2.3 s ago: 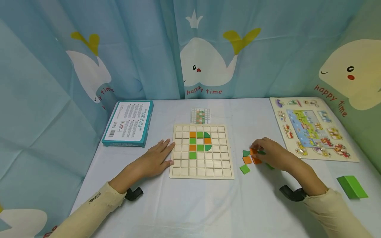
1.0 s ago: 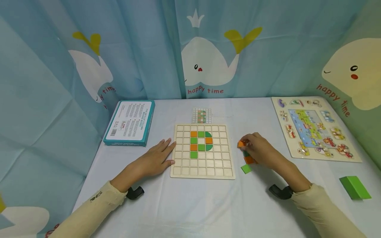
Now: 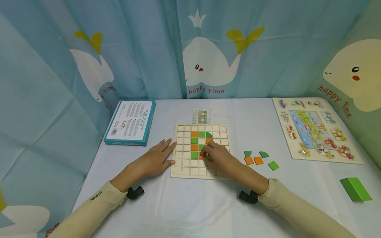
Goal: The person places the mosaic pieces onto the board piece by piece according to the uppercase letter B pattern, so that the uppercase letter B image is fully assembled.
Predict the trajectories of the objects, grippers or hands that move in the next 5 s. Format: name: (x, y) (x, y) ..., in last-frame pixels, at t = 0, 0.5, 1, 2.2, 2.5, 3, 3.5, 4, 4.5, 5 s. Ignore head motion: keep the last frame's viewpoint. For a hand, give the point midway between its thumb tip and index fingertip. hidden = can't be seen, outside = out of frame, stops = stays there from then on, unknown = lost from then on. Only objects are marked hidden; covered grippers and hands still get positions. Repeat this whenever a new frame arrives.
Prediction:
dark green quarter-circle tile: (248, 153) (248, 153) (248, 153) (240, 149) (239, 149) (238, 149) (219, 152) (211, 154) stops
right hand: (211, 158) (213, 158) (248, 151) (246, 152) (245, 150) (245, 149) (226, 154) (218, 157) (220, 160) (260, 160)

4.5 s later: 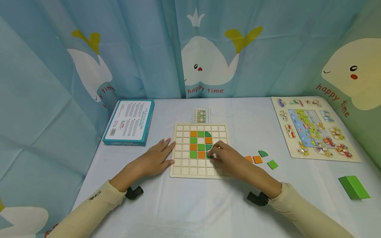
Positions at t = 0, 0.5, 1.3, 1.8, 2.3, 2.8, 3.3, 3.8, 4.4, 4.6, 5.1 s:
orange square tile: (258, 159) (257, 158) (255, 159) (243, 149) (205, 159) (193, 162) stops
light green square tile: (272, 165) (272, 165) (272, 165) (272, 165) (272, 165) (272, 165) (272, 165) (271, 163) (270, 160) (261, 156) (239, 147)
right hand: (219, 159) (259, 160) (263, 161) (250, 151) (214, 160) (203, 165) (204, 168) (255, 156) (277, 162) (268, 158) (246, 149)

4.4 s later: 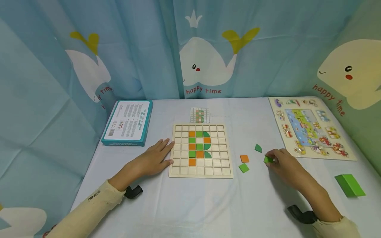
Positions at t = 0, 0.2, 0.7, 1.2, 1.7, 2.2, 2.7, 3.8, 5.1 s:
light green square tile: (268, 159) (259, 155) (237, 146) (211, 159) (208, 162) stops
light green square tile: (243, 168) (243, 168) (243, 168) (243, 168) (243, 168) (243, 168) (243, 168) (242, 167) (214, 161)
right hand: (274, 161) (266, 157) (244, 148) (219, 163) (218, 167) (246, 155) (254, 161) (250, 166) (221, 163)

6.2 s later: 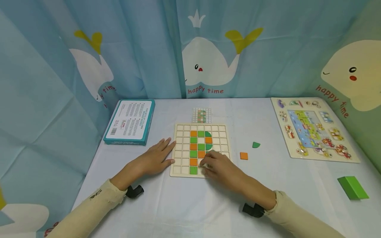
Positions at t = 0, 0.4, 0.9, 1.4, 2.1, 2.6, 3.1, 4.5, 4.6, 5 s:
orange square tile: (243, 155) (243, 155) (243, 155) (239, 154) (208, 168) (202, 170) stops
dark green quarter-circle tile: (256, 145) (256, 145) (256, 145) (256, 145) (256, 145) (256, 145) (256, 145) (252, 144) (251, 144) (242, 147)
right hand: (210, 170) (246, 153) (251, 156) (247, 155) (217, 169) (211, 174) (220, 166) (257, 146) (257, 146) (248, 149)

